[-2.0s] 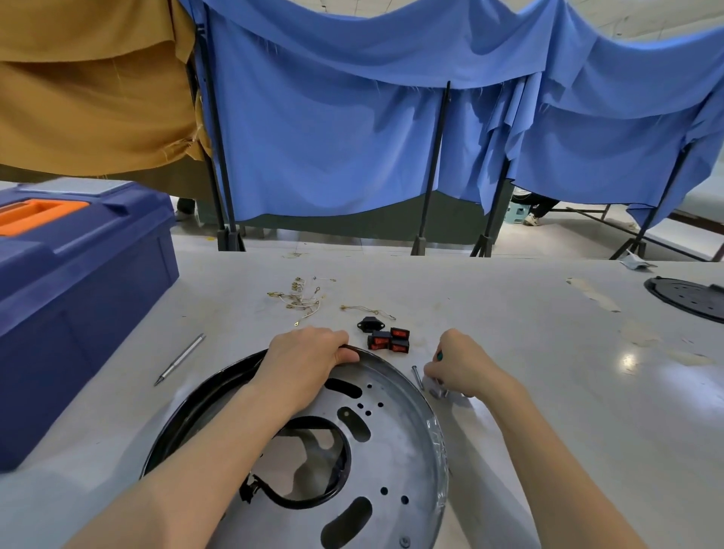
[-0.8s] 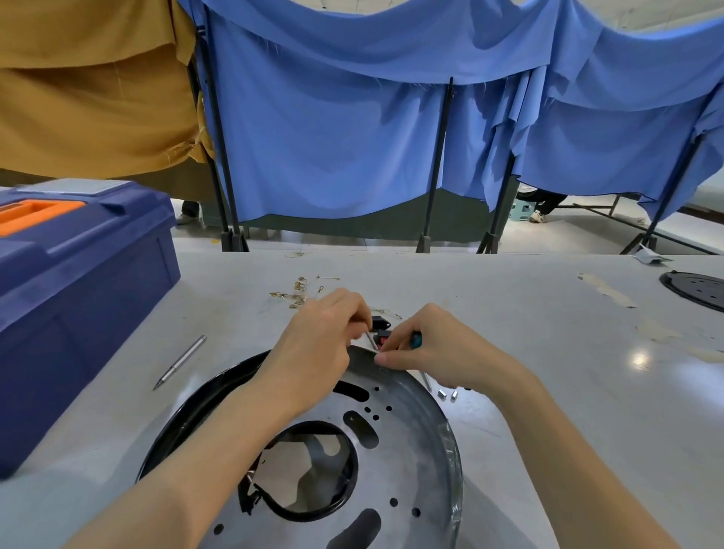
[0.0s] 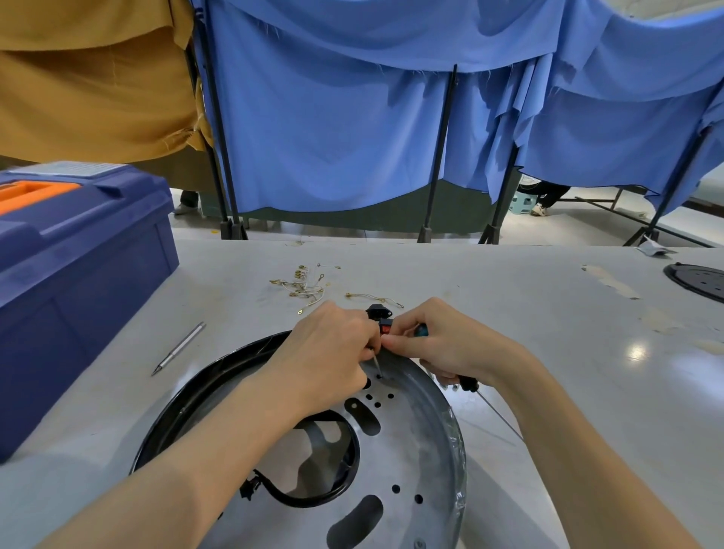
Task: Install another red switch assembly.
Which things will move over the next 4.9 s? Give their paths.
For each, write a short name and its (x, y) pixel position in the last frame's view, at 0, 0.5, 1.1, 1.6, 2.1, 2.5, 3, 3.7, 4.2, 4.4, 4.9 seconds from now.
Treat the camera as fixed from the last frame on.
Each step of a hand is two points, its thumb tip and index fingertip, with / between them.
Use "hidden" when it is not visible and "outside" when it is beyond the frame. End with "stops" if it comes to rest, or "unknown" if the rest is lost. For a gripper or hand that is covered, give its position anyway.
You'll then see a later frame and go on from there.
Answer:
left hand: (367, 339)/(381, 339) (374, 346)/(384, 344) (370, 348)/(383, 346) (380, 352)/(384, 354) (388, 348)/(384, 348) (376, 349)/(375, 348) (381, 352)/(381, 354) (390, 354)/(386, 355) (387, 343)/(384, 368) (391, 341)/(383, 363) (387, 345)/(375, 356)

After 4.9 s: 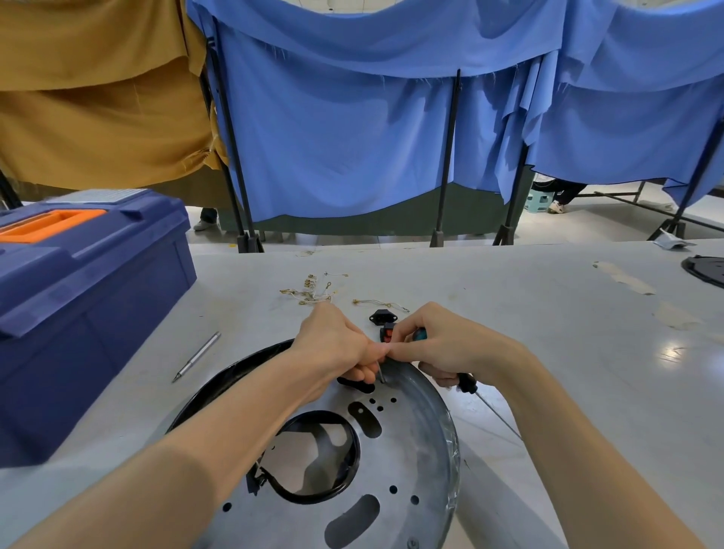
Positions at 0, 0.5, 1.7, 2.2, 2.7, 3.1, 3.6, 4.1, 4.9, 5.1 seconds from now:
teal and black screwdriver: (466, 383) (480, 382) (468, 388) (469, 389) (467, 389) (464, 390) (462, 390) (468, 386) (411, 329) (405, 335)
left hand: (387, 348)/(377, 359) (393, 359)/(386, 368) (375, 357)/(383, 367) (369, 357)/(375, 362) (370, 365)/(376, 364) (327, 424)/(355, 396) (335, 422)/(359, 393) (378, 367)/(376, 361) (351, 340)/(349, 320) (350, 348)/(331, 351)
right hand: (386, 350)/(403, 366) (392, 359)/(404, 372) (394, 371)/(414, 378) (392, 372)/(408, 383) (393, 373)/(411, 383) (395, 368)/(407, 379) (403, 366)/(403, 380) (381, 362)/(393, 378) (375, 339)/(378, 351) (369, 346)/(369, 352)

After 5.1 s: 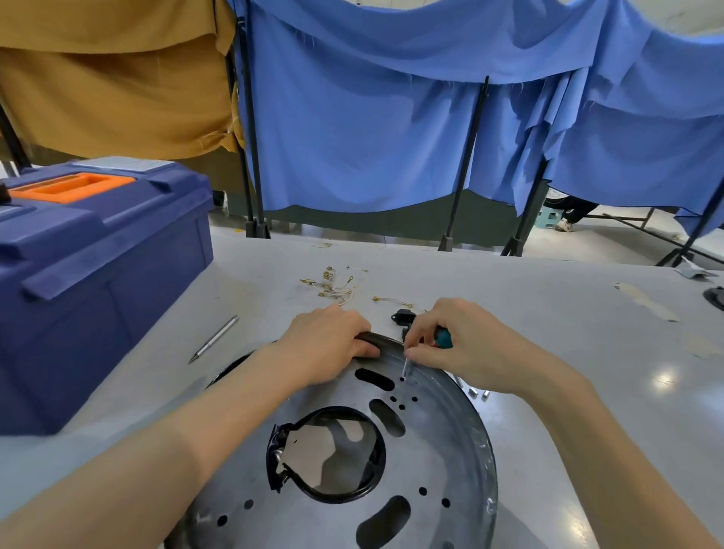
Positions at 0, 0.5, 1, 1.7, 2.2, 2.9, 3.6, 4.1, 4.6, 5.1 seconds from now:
round black housing with perforated metal plate: (334, 455) (333, 457) (332, 457) (333, 458) (355, 468) (386, 477) (391, 489) (400, 489) (403, 486) (403, 483)
teal and black screwdriver: (443, 338) (438, 341) (439, 341) (431, 346) (429, 362) (448, 370) (451, 364) (444, 358) (435, 370) (460, 371)
long silver screw: (405, 367) (403, 369) (403, 370) (402, 372) (405, 376) (422, 374) (428, 382) stops
left hand: (378, 346)/(356, 347) (380, 343)/(358, 347) (380, 343)/(359, 349) (380, 343)/(357, 350) (377, 345)/(350, 352) (391, 336)/(364, 342) (399, 343)/(371, 348) (396, 354)/(369, 357) stops
right hand: (404, 346)/(403, 352) (400, 350)/(400, 353) (404, 348)/(401, 352) (397, 352)/(402, 357) (400, 356)/(405, 362) (420, 351)/(428, 359) (423, 357)/(427, 364) (425, 361)/(433, 368) (423, 369)/(428, 368) (443, 372)/(422, 370)

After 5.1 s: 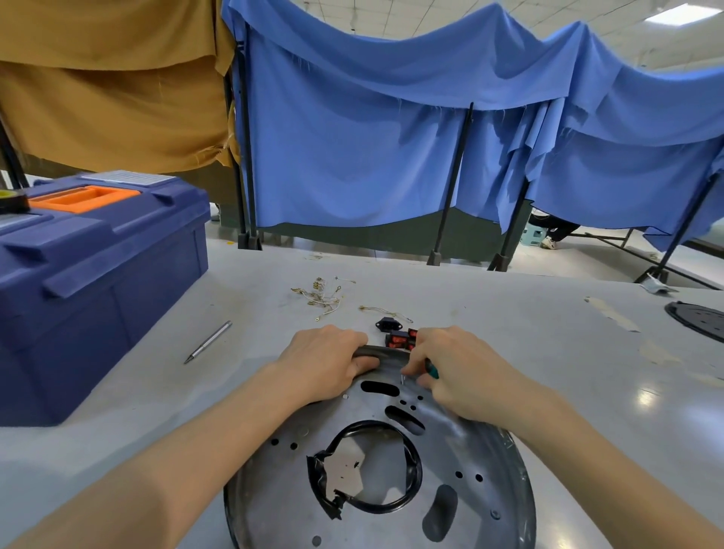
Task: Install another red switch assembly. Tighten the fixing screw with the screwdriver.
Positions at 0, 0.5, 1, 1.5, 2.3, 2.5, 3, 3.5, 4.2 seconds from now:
round black housing with perforated metal plate: (378, 466) (374, 466) (333, 443) (301, 425) (289, 403) (289, 404) (294, 405) (292, 398) (297, 363)
teal and black screwdriver: (432, 370) (432, 375) (447, 364) (500, 410) (477, 375) (469, 377) (458, 376) (463, 370) (484, 431)
small metal spacer nut: hidden hidden hidden hidden (448, 392) (448, 392) (441, 389) (440, 384) (414, 379)
left hand: (379, 354)/(355, 358) (382, 356)/(357, 362) (383, 353)/(365, 352) (396, 347)/(394, 334) (387, 363)/(401, 357) (387, 361)/(402, 357) (443, 442)/(388, 408) (360, 441)/(384, 388) (403, 374)/(390, 325)
right hand: (418, 371)/(399, 369) (417, 375)/(404, 379) (436, 369)/(452, 385) (417, 365)/(412, 366) (467, 400)/(463, 389) (440, 401)/(453, 388) (448, 387)/(449, 390) (444, 384)/(443, 384) (417, 380)/(419, 390)

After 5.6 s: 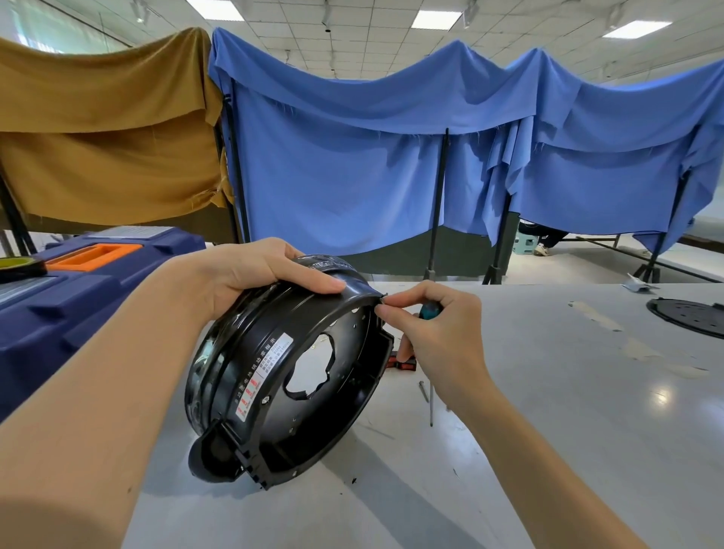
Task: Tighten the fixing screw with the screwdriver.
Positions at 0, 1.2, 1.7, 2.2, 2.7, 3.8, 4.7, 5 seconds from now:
round black housing with perforated metal plate: (288, 371) (291, 371) (287, 373) (287, 371) (289, 431) (299, 458) stops
teal and black screwdriver: (431, 351) (426, 312) (430, 295) (438, 341) (455, 409) (475, 419) (444, 372) (446, 373)
left hand: (336, 295)/(334, 303) (341, 298)/(336, 304) (344, 311)/(341, 308) (367, 358)/(365, 333) (391, 429)/(388, 387) (390, 475)/(408, 418) (399, 482)/(404, 432) (399, 482)/(403, 428)
right hand: (380, 308)/(386, 308) (388, 307)/(388, 307) (382, 304)/(382, 279) (384, 362)/(380, 275) (388, 425)/(386, 360) (411, 441)/(409, 438) (477, 262)/(466, 319) (469, 273)/(464, 323)

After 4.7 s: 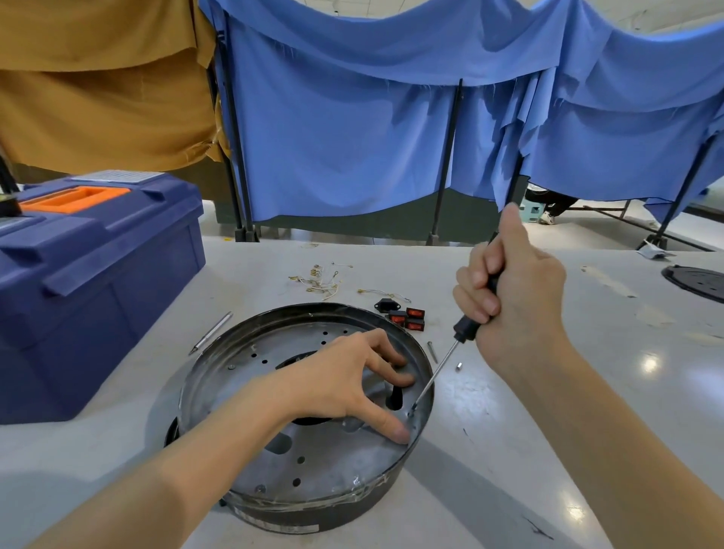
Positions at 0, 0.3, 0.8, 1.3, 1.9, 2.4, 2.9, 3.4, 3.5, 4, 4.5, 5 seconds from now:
teal and black screwdriver: (466, 328) (467, 330) (457, 333) (426, 336) (443, 330) (436, 330) (440, 333) (448, 336) (453, 336) stops
right hand: (510, 207)/(497, 270) (498, 222)/(492, 275) (485, 223)/(480, 279) (438, 266)/(415, 269) (435, 288)/(420, 242) (432, 294)/(414, 257) (426, 297)/(410, 244) (423, 294)/(424, 279) (427, 301)/(437, 295) (427, 301)/(418, 294) (440, 309)/(417, 276) (444, 310)/(426, 276)

